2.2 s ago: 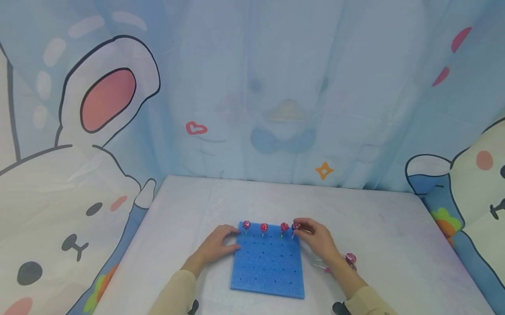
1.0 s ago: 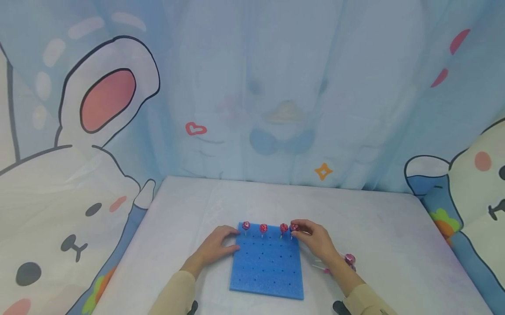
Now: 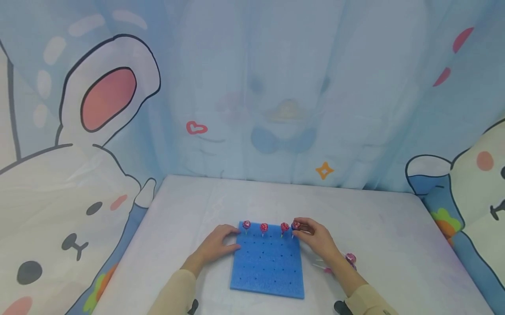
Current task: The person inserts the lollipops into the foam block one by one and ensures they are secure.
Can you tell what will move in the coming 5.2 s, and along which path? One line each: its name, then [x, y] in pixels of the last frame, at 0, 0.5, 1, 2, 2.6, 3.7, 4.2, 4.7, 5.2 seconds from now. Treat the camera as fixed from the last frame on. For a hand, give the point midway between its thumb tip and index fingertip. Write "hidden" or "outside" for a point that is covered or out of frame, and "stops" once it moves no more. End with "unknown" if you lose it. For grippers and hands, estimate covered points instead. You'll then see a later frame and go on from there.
pink lollipop: [350, 258] [350, 258] [350, 258] [350, 258] [352, 258] [353, 240] [347, 233] [326, 227] [304, 231]
right hand: [306, 223] [308, 222] [323, 221] [360, 233] [360, 252] [362, 235] [356, 228] [338, 223] [316, 227]

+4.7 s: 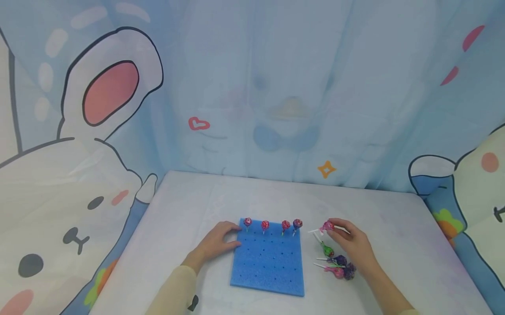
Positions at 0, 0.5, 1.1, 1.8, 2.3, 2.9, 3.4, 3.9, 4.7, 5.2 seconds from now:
pink lollipop: [327, 226] [306, 229] [283, 232] [275, 232] [268, 234] stops
right hand: [340, 222] [317, 225] [295, 229] [286, 229] [280, 233] [279, 231] [280, 230] [283, 231] [315, 234] [336, 233]

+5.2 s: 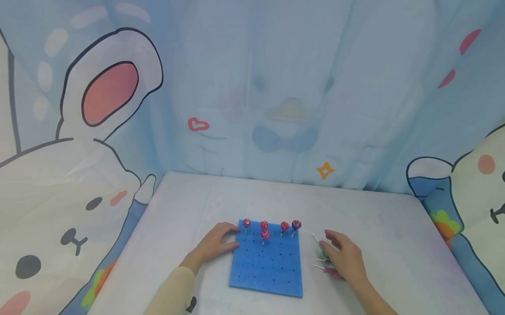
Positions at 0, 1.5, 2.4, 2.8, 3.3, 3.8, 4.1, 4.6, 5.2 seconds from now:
green lollipop: [325, 254] [328, 250] [329, 235] [328, 229] [323, 222] [322, 217] [317, 217] [305, 222] [290, 231]
right hand: [335, 234] [339, 248] [340, 233] [340, 226] [336, 219] [335, 215] [331, 215] [319, 220] [303, 229]

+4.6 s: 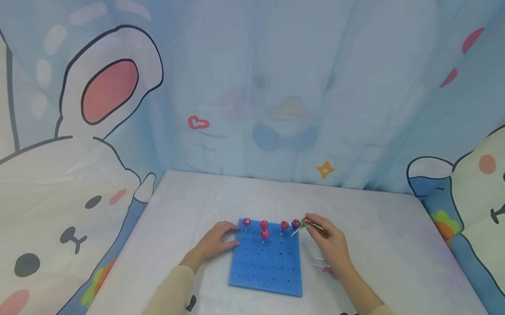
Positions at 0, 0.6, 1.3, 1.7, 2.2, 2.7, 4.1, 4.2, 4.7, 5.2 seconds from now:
green lollipop: [305, 221] [290, 230] [278, 233] [275, 234] stops
right hand: [319, 219] [303, 228] [290, 229] [288, 231] [286, 231] [286, 232] [298, 235] [301, 236] [328, 234] [347, 236]

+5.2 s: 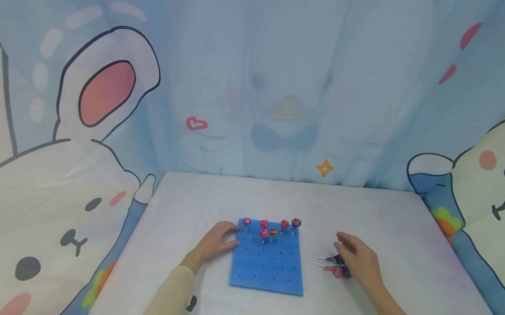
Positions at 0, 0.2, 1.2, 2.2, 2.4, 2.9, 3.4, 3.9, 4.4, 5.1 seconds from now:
purple lollipop with white stick: [339, 259] [339, 259] [340, 259] [332, 237] [327, 237] [314, 234] [304, 238] [301, 241] [299, 242] [295, 242]
right hand: [347, 235] [350, 240] [350, 255] [343, 232] [339, 231] [325, 229] [315, 235] [312, 237] [310, 238] [304, 239]

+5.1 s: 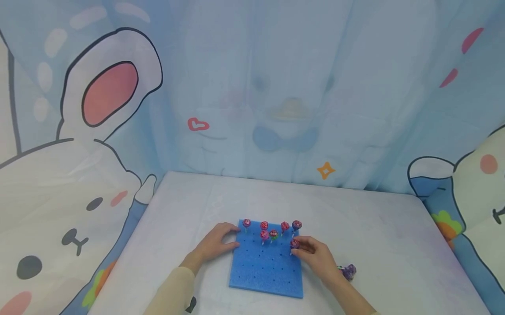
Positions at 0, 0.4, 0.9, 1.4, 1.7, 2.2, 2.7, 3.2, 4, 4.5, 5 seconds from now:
purple lollipop with green stick: [351, 269] [351, 269] [351, 269] [351, 269] [351, 269] [351, 269] [351, 269] [351, 269] [350, 267] [348, 254] [337, 244]
right hand: [305, 240] [305, 241] [304, 239] [306, 241] [311, 241] [326, 240] [345, 241] [356, 257] [361, 263] [358, 251] [347, 239]

